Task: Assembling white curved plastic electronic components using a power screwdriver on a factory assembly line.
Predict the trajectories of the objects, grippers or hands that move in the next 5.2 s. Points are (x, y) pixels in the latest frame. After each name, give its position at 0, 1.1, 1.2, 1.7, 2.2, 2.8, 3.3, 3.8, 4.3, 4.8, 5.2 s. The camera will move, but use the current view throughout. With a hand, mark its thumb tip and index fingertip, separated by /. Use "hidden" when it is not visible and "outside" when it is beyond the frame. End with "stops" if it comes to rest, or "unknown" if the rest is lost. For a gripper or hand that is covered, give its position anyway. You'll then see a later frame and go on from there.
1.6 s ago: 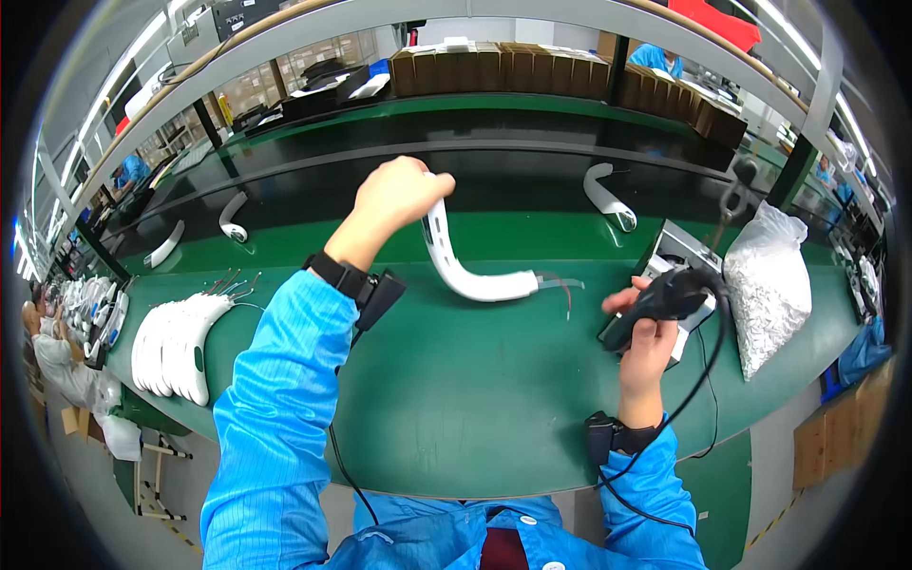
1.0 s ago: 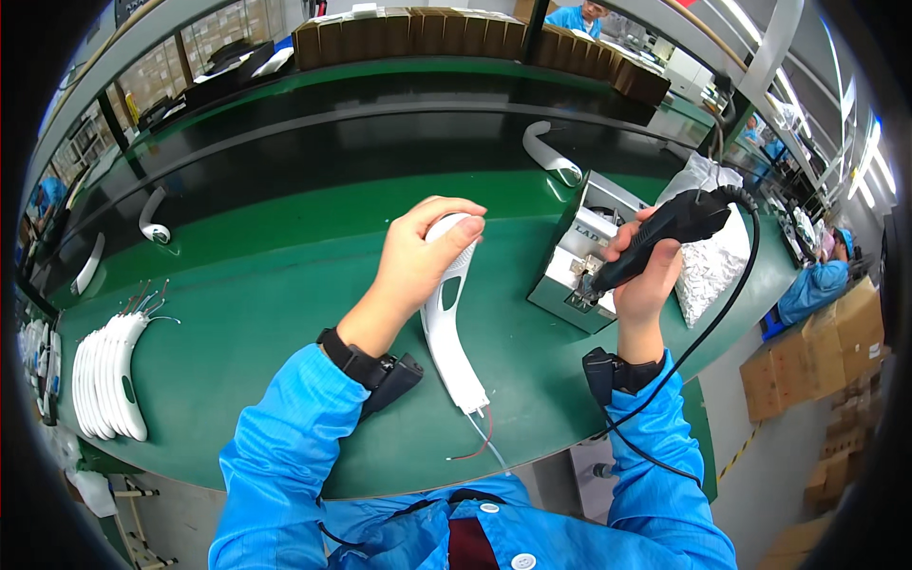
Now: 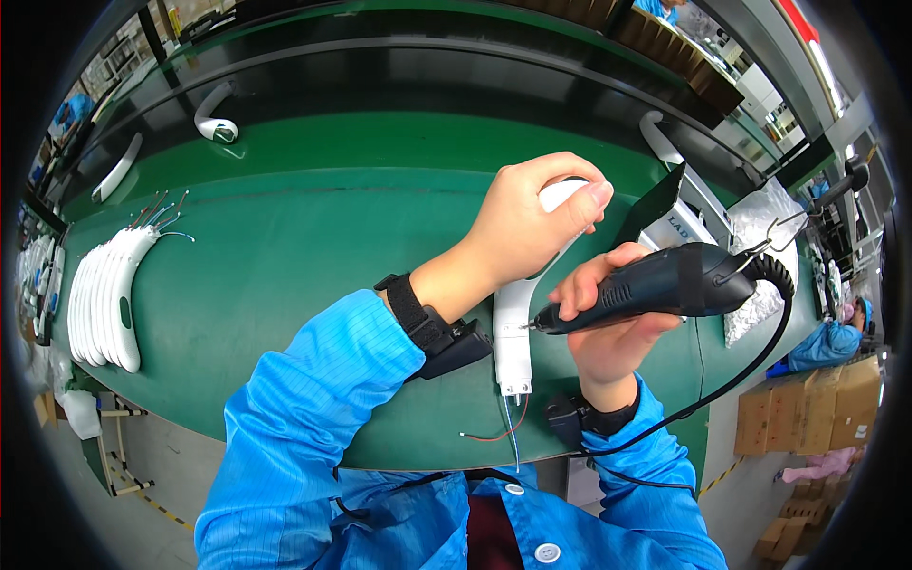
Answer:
black power screwdriver: (653, 286) (694, 261) (762, 287) (757, 243) (649, 285) (614, 283) (720, 317) (707, 292) (750, 297) (734, 237) (715, 255)
white curved plastic component: (514, 296) (616, 306) (597, 297) (542, 293) (517, 298) (509, 297) (479, 221) (630, 122) stops
white curved plastic component: (208, 115) (208, 115) (208, 115) (208, 115) (208, 115) (208, 115) (208, 115) (208, 115) (473, 56) (517, 287) hidden
left hand: (605, 193)/(604, 195) (555, 179)/(554, 176) (589, 188)/(586, 187) (594, 192)/(593, 190) (605, 193)/(600, 191) (605, 188)/(598, 184) (509, 110)/(488, 102) (498, 121)/(479, 99) (435, 101)/(426, 79) (455, 136)/(444, 87) (464, 135)/(461, 125)
right hand: (686, 334)/(605, 248) (689, 289)/(642, 237) (767, 309)/(735, 244) (779, 260)/(738, 223) (686, 335)/(597, 247) (646, 332)/(562, 261) (748, 374)/(706, 273) (726, 333)/(672, 255) (766, 335)/(735, 252) (755, 237)/(717, 212) (745, 264)/(707, 219)

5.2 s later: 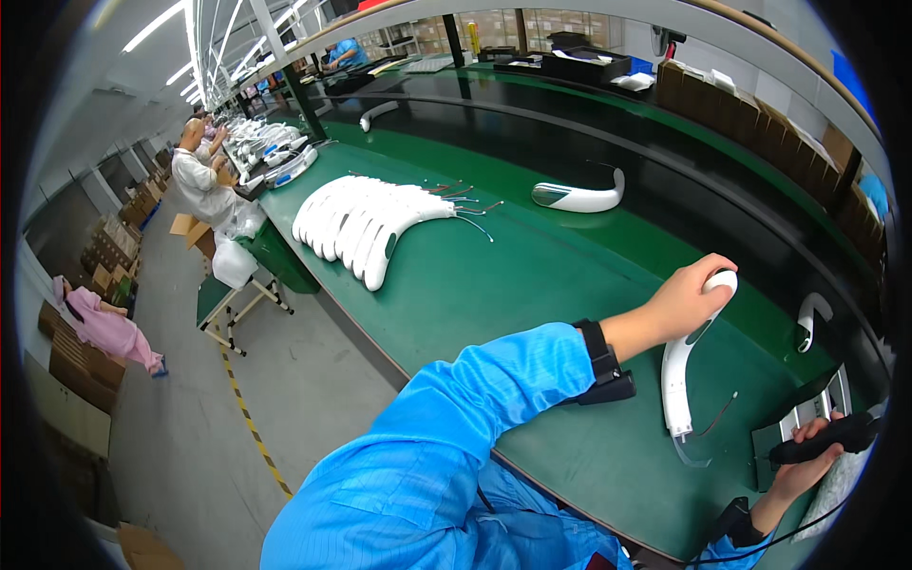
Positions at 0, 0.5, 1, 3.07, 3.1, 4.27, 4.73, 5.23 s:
black power screwdriver: (826, 439) (783, 435) (774, 424) (849, 433) (847, 432) (820, 435) (773, 407) (754, 406)
white curved plastic component: (675, 363) (735, 384) (712, 393) (731, 393) (729, 393) (713, 400) (698, 408) (688, 425)
left hand: (733, 289)/(731, 279) (788, 352)/(782, 355) (793, 356)/(783, 359) (783, 349)/(776, 351) (782, 348)/(775, 350) (784, 348)/(779, 349) (788, 352)/(780, 357) (784, 360)/(778, 348)
right hand: (840, 449)/(834, 410) (788, 470)/(765, 403) (780, 456)/(761, 392) (856, 438)/(848, 417) (856, 433)/(846, 414) (827, 444)/(818, 411) (777, 430)/(760, 378) (775, 411)/(762, 373)

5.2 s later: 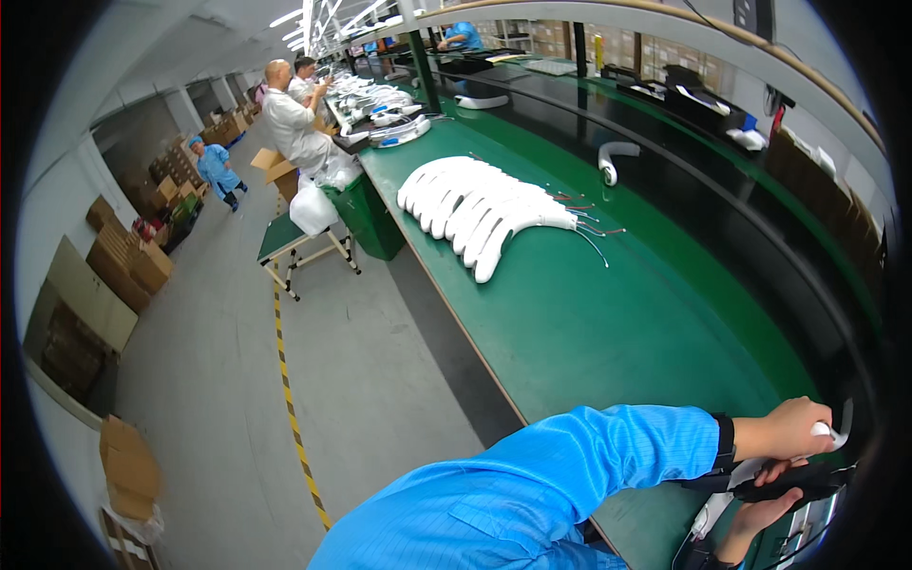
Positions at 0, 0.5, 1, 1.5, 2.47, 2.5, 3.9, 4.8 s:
black power screwdriver: (784, 486) (797, 522) hidden hidden hidden hidden (796, 521) (791, 525)
white curved plastic component: (730, 487) (798, 398) (859, 408) stops
white curved plastic component: (844, 425) (844, 425) (844, 425) hidden (763, 448) (772, 454) (780, 461) (784, 474)
left hand: (822, 449)/(820, 437) (817, 332)/(814, 314) (825, 430)/(830, 415) (862, 415)/(861, 409) (800, 371)/(810, 353) (806, 387)/(815, 375) (820, 442)/(812, 461) (821, 445)/(815, 463)

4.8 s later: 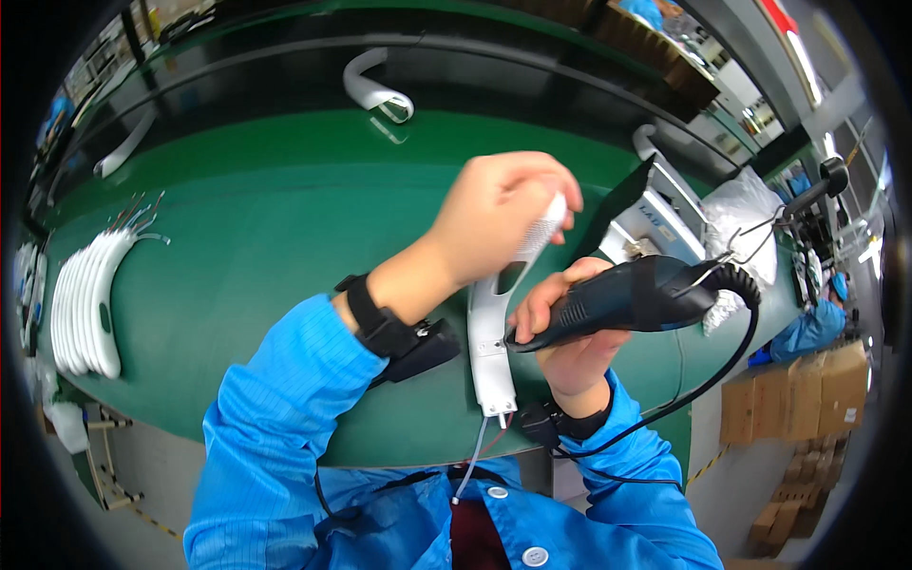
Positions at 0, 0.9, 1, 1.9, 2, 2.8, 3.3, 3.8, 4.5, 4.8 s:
black power screwdriver: (620, 301) (725, 234) (711, 228) (677, 277) (688, 281) (746, 304) (789, 334) (799, 323) (611, 296) (592, 287)
white curved plastic component: (490, 306) (484, 298) (475, 300) (477, 300) (480, 304) (482, 316) (486, 320) (485, 328) (476, 309) (475, 305)
left hand: (557, 181)/(573, 204) (556, 176)/(555, 204) (550, 172)/(552, 200) (566, 192)/(567, 191) (565, 209)/(573, 202) (569, 251)/(582, 233) (573, 264)/(584, 245) (572, 261)/(583, 251) (549, 187)/(572, 158) (555, 178)/(574, 150)
right hand: (639, 339)/(570, 259) (744, 242)/(711, 211) (730, 239)/(696, 211) (690, 300)/(658, 247) (702, 306)/(666, 248) (762, 364)/(734, 245) (784, 423)/(791, 269) (800, 416)/(791, 247) (639, 343)/(570, 247) (613, 335)/(549, 254)

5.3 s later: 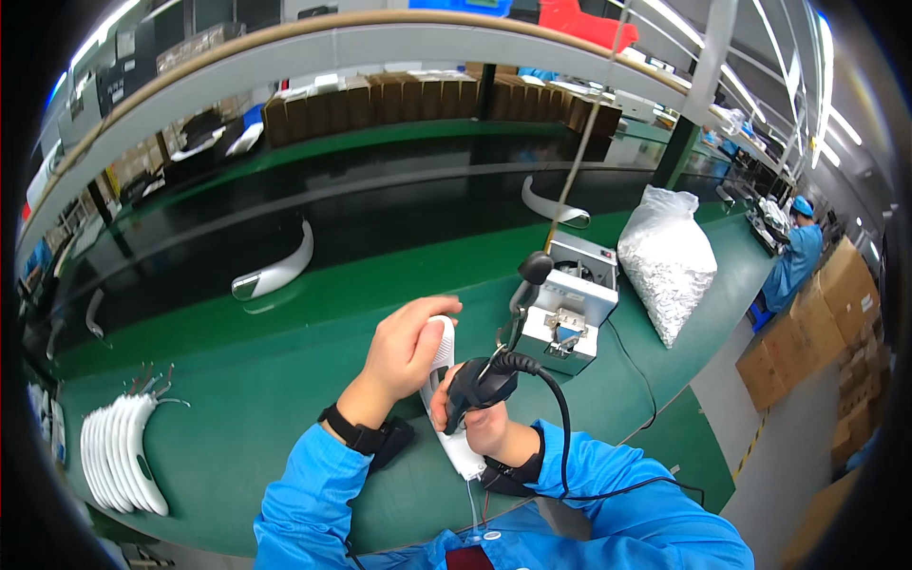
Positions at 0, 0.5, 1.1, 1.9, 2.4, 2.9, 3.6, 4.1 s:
black power screwdriver: (475, 389) (553, 258) stops
white curved plastic component: (437, 399) (423, 197) (570, 219) stops
white curved plastic component: (547, 207) (547, 207) (572, 200) (566, 217) (553, 192) (537, 227) (432, 255) (415, 308)
white curved plastic component: (282, 269) (282, 269) (343, 249) (384, 243) (373, 255) (334, 285) (219, 442) (214, 443)
left hand: (435, 326)/(445, 303) (339, 221)/(321, 212) (320, 280)/(308, 252) (353, 273)/(354, 247) (344, 285)/(346, 261) (307, 321)/(305, 294) (214, 490)/(195, 463) (413, 358)/(352, 325)
right hand: (491, 424)/(453, 381) (645, 241)/(642, 231) (583, 222)/(589, 212) (572, 213)/(561, 205) (539, 179)/(549, 180) (525, 217)/(531, 234) (434, 259)/(432, 267) (424, 305)/(405, 315)

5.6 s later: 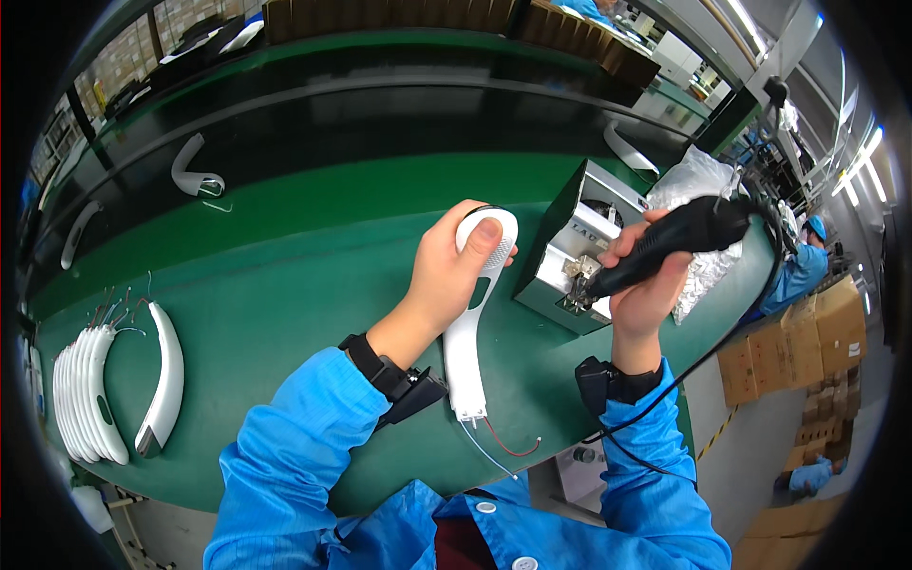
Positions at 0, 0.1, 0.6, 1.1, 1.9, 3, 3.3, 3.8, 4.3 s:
black power screwdriver: (667, 242) (661, 231) (557, 311) (532, 307) (650, 246) (564, 313) (510, 314) (523, 314) (687, 303)
white curved plastic component: (465, 316) (461, 318) (452, 331) (451, 341) (457, 336) (455, 340) (447, 345) (443, 330) (286, 120)
left hand: (491, 218)/(499, 223) (491, 224)/(500, 222) (486, 220)/(505, 215) (504, 228)/(509, 222) (494, 230)/(505, 219) (494, 221)/(515, 223) (488, 217)/(507, 229) (484, 230)/(498, 211) (318, 155)/(297, 124)
right hand: (691, 256)/(646, 212) (687, 245)/(640, 208) (617, 332)/(538, 269) (585, 335)/(509, 285) (700, 261)/(647, 216) (649, 336)/(568, 265) (592, 335)/(506, 279) (567, 336)/(486, 285) (705, 339)/(655, 273)

